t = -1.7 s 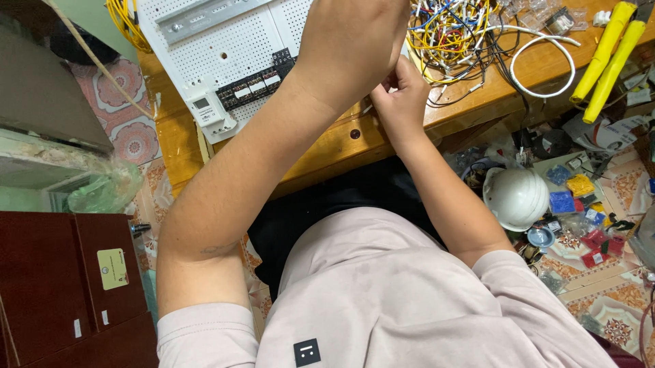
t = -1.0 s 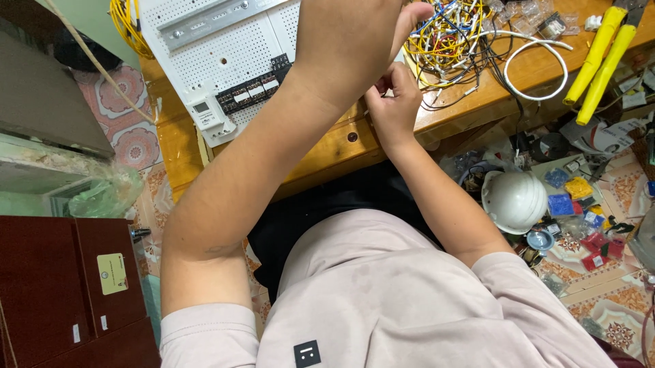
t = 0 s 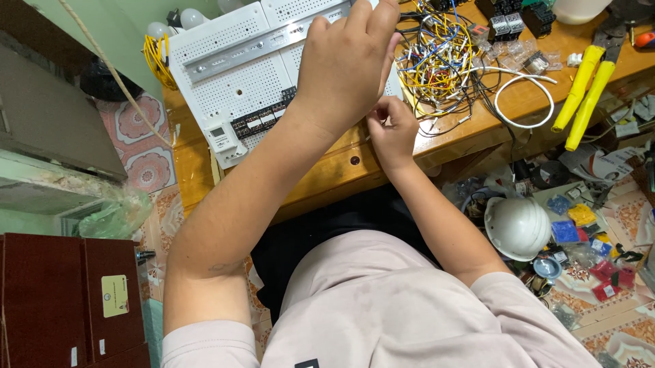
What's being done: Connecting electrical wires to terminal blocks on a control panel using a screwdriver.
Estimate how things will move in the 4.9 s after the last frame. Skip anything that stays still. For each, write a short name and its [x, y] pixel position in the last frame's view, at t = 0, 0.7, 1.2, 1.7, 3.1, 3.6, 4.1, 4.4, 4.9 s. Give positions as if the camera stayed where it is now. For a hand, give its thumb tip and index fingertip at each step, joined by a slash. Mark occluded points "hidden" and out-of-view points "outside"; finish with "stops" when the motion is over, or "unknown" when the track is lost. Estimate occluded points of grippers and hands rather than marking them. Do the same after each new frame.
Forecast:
orange and blue screwdriver: hidden hidden hidden [338, 13] [387, 38] stops
left hand: [393, 31]/[389, 7] [387, 41]/[383, 6] [393, 40]/outside [375, 26]/outside [408, 34]/[375, 37] [405, 34]/[374, 35] [410, 36]/[380, 31] stops
right hand: [373, 111]/[372, 112] [372, 112]/[377, 118] [373, 110]/[381, 121] [370, 109]/[370, 113] [373, 113]/[376, 117] [375, 113]/[376, 115] [372, 110]/[377, 118] stops

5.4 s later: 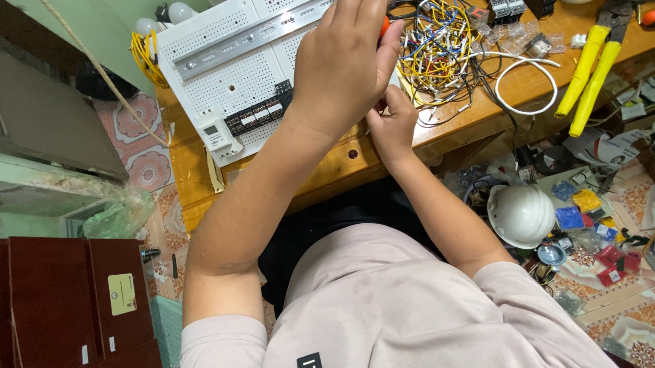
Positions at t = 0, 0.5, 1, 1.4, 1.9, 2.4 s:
left hand: [397, 25]/[386, 14] [397, 47]/outside [417, 35]/[378, 28] [380, 35]/outside [403, 23]/outside [402, 16]/[374, 3]

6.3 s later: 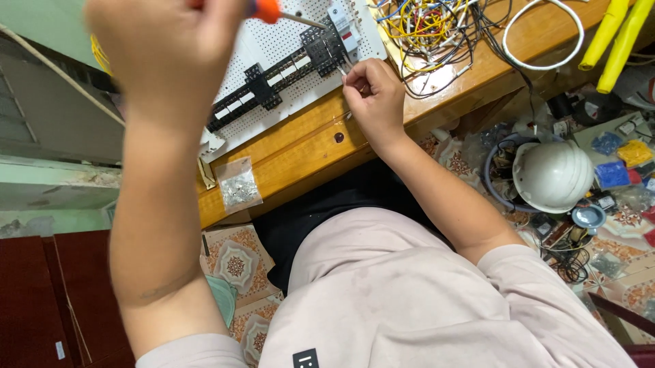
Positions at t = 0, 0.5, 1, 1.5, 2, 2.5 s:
orange and blue screwdriver: hidden [268, 141] [288, 147] stops

